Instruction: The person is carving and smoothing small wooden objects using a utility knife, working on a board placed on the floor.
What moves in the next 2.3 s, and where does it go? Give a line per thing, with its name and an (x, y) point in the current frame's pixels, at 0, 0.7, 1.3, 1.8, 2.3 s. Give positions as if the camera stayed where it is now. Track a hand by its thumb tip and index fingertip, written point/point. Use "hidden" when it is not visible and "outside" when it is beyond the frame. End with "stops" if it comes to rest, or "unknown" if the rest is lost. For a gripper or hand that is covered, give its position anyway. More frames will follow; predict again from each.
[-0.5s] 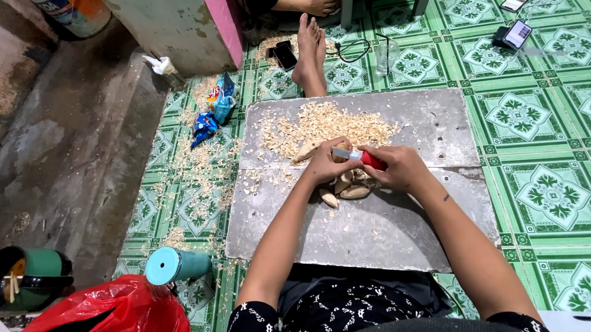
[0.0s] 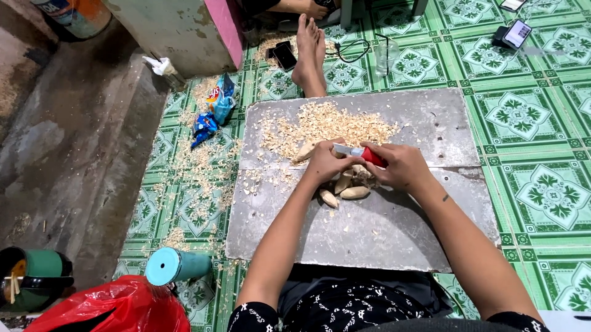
red utility knife: (364, 154) (372, 141) (365, 155) (362, 160) (366, 150)
left hand: (363, 161)/(345, 160) (343, 137)/(345, 147) (361, 162)/(350, 160) (361, 168)/(348, 165) (365, 156)/(347, 159)
right hand: (366, 164)/(365, 145) (370, 149)/(372, 133) (365, 163)/(364, 146) (364, 169)/(360, 152) (366, 160)/(367, 143)

